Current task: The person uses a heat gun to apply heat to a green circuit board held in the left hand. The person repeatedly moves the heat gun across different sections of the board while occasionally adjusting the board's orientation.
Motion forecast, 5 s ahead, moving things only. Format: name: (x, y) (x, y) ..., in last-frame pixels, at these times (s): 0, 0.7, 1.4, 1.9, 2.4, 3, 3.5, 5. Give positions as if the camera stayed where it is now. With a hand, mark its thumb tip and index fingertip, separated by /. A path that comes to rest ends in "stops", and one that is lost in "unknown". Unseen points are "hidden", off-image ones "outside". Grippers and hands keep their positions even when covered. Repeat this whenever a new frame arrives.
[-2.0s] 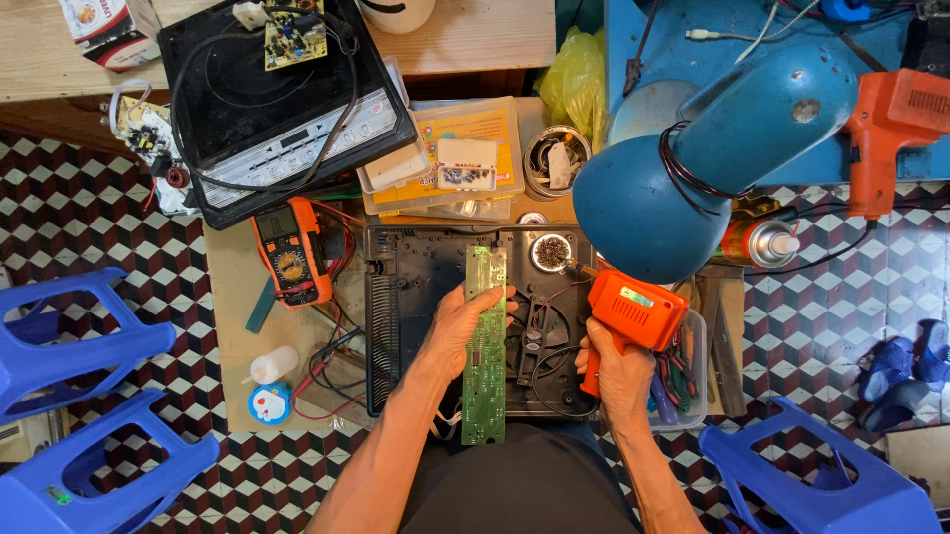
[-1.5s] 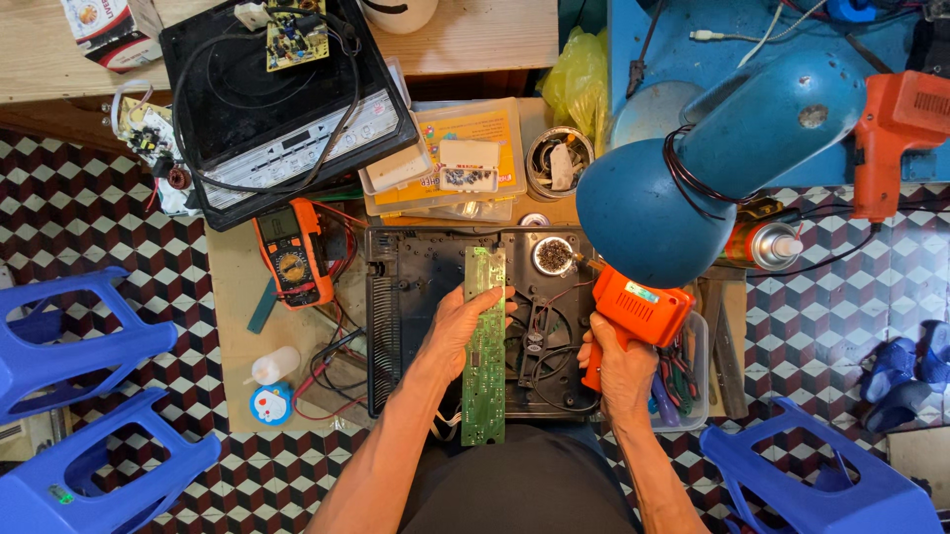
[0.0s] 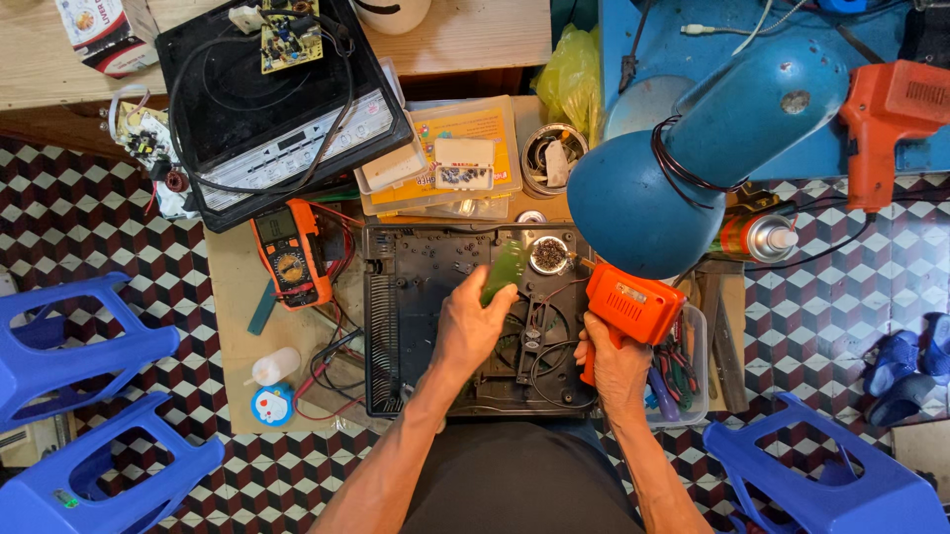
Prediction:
long green circuit board: (490, 304) (530, 294) (538, 292) (528, 330) (528, 327) (527, 326) (524, 326) (509, 331)
orange soldering gun with shiny label: (632, 306) (631, 303) (632, 305) (693, 348) (679, 344) (675, 339) (672, 338) (723, 358)
left hand: (511, 289)/(507, 282) (538, 295)/(540, 267) (543, 293)/(546, 266) (557, 278)/(559, 270) (554, 274)/(554, 264) (553, 274)/(556, 266) (550, 273)/(552, 264) (525, 276)/(524, 269)
right hand: (589, 317)/(588, 320) (588, 314)/(588, 317) (590, 314)/(589, 314) (632, 358)/(623, 361) (621, 357)/(623, 346) (618, 356)/(619, 345) (614, 356)/(615, 345) (662, 367)/(656, 347)

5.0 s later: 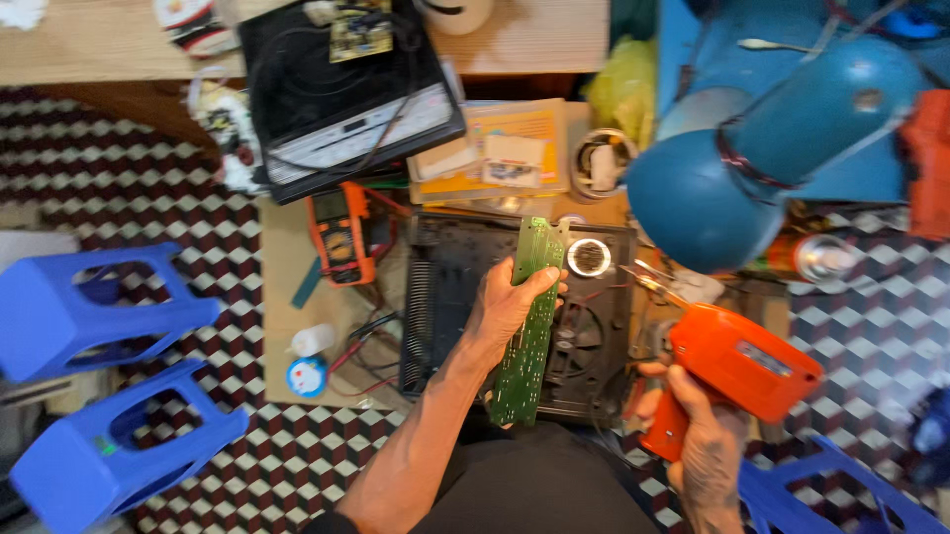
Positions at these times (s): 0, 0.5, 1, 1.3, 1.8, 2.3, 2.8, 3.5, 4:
long green circuit board: (528, 323) (421, 355) (419, 346) (418, 339) (427, 333) (447, 312) stops
orange soldering gun with shiny label: (738, 365) (659, 352) (648, 323) (648, 330) (655, 339) (671, 331) (701, 367) (784, 469) outside
left hand: (547, 273)/(545, 268) (422, 311)/(423, 305) (417, 305)/(415, 299) (416, 298)/(411, 300) (433, 296)/(410, 274) (289, 326)/(300, 313) (369, 363)/(365, 357) (405, 310)/(413, 305) (559, 357)/(553, 350)
right hand: (676, 371)/(671, 352) (613, 365)/(610, 356) (599, 334)/(603, 327) (602, 337)/(602, 335) (608, 342)/(607, 341) (622, 334)/(623, 325) (647, 370)/(637, 362) (721, 456)/(724, 441) (864, 487)/(860, 471)

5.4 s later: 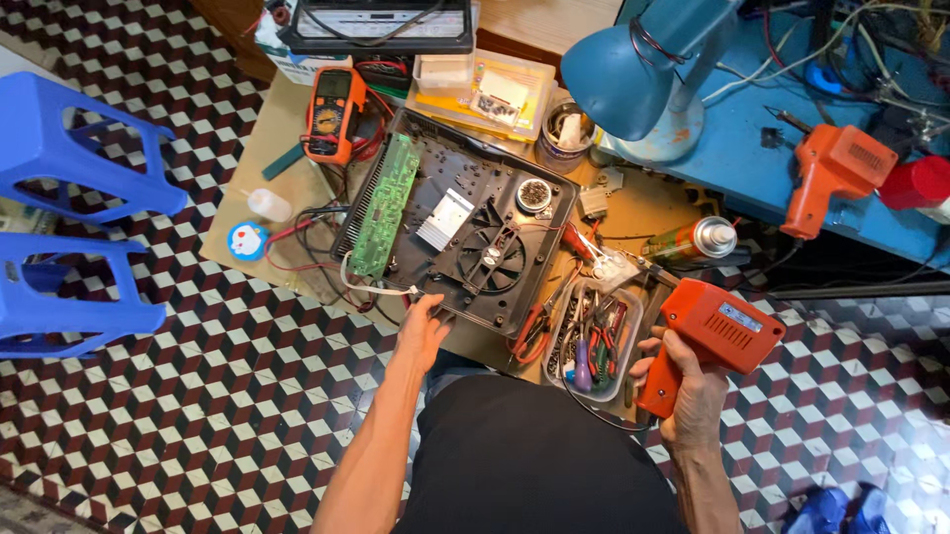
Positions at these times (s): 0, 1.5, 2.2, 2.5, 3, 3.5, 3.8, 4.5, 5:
orange soldering gun with shiny label: (715, 328) (648, 336) (686, 354) (686, 362) (672, 383) (636, 340) (612, 295) (603, 266) (586, 258)
black cooker base casing with fan: (454, 225) (407, 319) (453, 253) stops
blue spool of solder wire: hidden (532, 189) (532, 189) (532, 189) (533, 199) (535, 208) (499, 188) (502, 195) (504, 198)
left hand: (438, 297)/(442, 297) (388, 387)/(389, 384) (454, 340)/(458, 347) (575, 216)/(583, 191) (624, 191)/(643, 168) (548, 184)/(553, 187) (514, 188)/(523, 185) (517, 210)/(514, 207) (514, 210)/(513, 207)
right hand: (673, 338)/(664, 331) (616, 349)/(607, 348) (647, 355)/(633, 355) (645, 354)/(631, 353) (633, 367)/(622, 368) (596, 330)/(589, 330) (571, 290)/(561, 298) (566, 267)/(559, 273) (553, 260)/(546, 268)

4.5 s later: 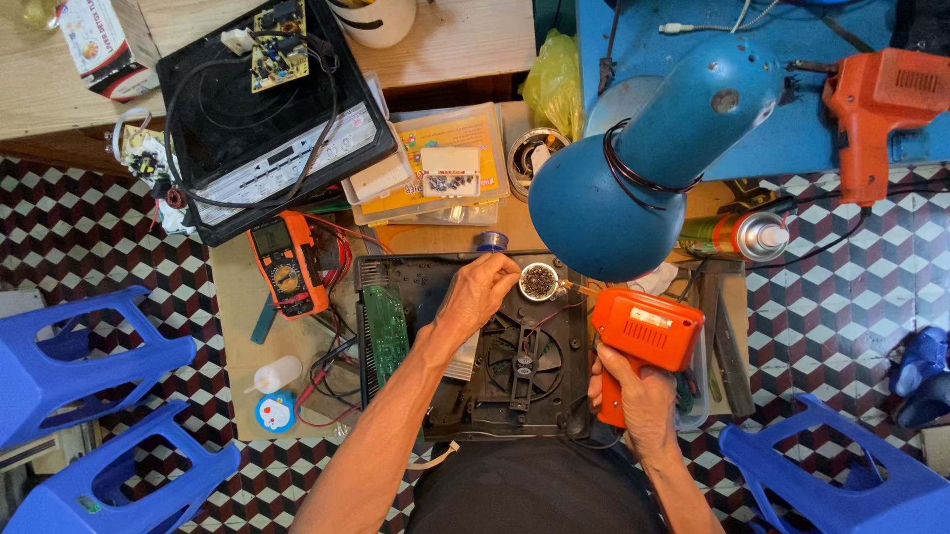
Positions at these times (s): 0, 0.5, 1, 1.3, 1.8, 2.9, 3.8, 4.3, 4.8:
orange soldering gun with shiny label: (644, 329) (620, 323) (618, 321) (617, 322) (615, 319) (612, 319) (612, 318) (613, 315) (616, 322)
blue spool of solder wire: (490, 242) (493, 243) (491, 241) (487, 241) (488, 241) (489, 241) (489, 241) (435, 239) (420, 253)
left hand: (516, 277)/(511, 273) (513, 278)/(510, 272) (514, 280)/(510, 278) (513, 280)/(511, 275) (510, 280)/(509, 274) (513, 281)/(511, 276) (514, 267)/(514, 261) (434, 271)/(438, 260) (397, 283)/(402, 267)
right hand: (602, 349)/(596, 351) (583, 344)/(578, 346) stops

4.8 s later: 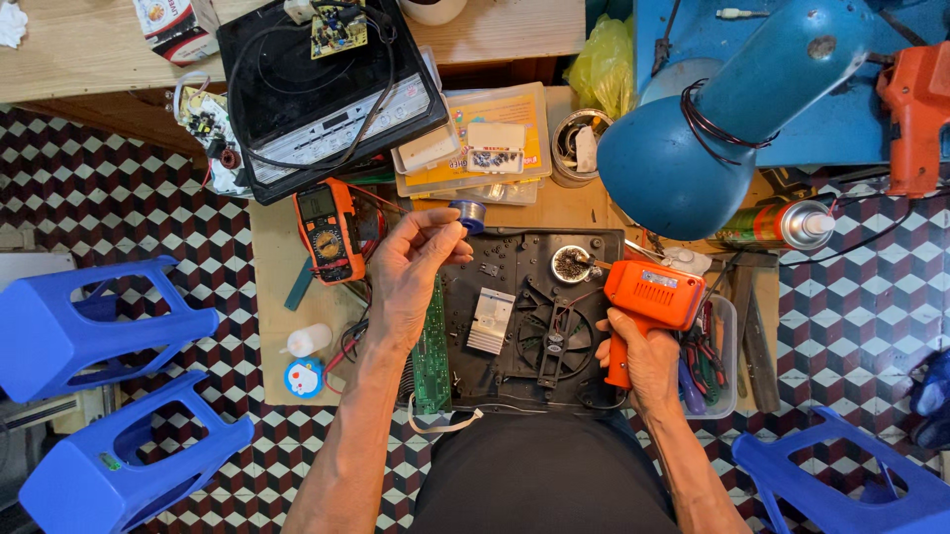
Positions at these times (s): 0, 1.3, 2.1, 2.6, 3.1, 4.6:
long green circuit board: (430, 341) (418, 324) (406, 324) (482, 309) (535, 301) (555, 330)
orange soldering gun with shiny label: (652, 295) (662, 297) (668, 291) (688, 317) (727, 350) (737, 345)
blue spool of solder wire: (468, 215) (469, 248) stops
left hand: (452, 234)/(455, 221) (443, 351)/(405, 329) (434, 349)/(388, 324) (498, 342)/(451, 292) (537, 337)/(492, 280) (529, 325)/(552, 289)
right hand: (614, 313)/(606, 316) (619, 317)/(623, 311) (622, 312)/(624, 308) (637, 335)/(634, 328) (675, 363)/(683, 340) (683, 357)/(684, 338)

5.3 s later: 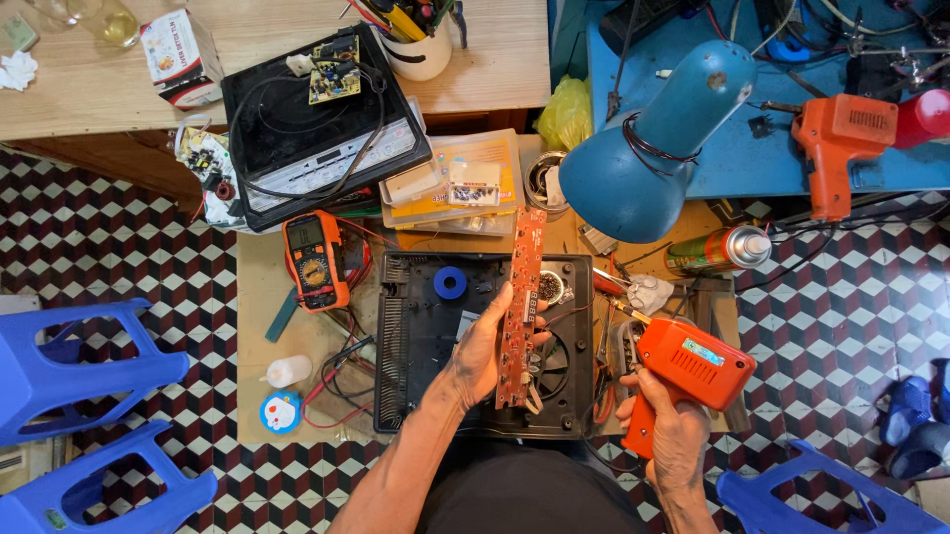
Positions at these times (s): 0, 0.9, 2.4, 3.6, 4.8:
long green circuit board: (521, 309) (519, 311) (511, 324) (507, 341) (508, 337)
orange soldering gun with shiny label: (692, 363) (672, 355) (665, 354) (636, 333) (627, 328)
left hand: (502, 287)/(535, 294) (516, 297)/(529, 281) (514, 276)/(526, 282) (523, 289)/(529, 287) (523, 291)/(527, 284)
right hand: (646, 376)/(644, 362) (625, 368)/(621, 362) (616, 365)/(604, 366) (590, 351)/(580, 356) (584, 350)/(582, 347)

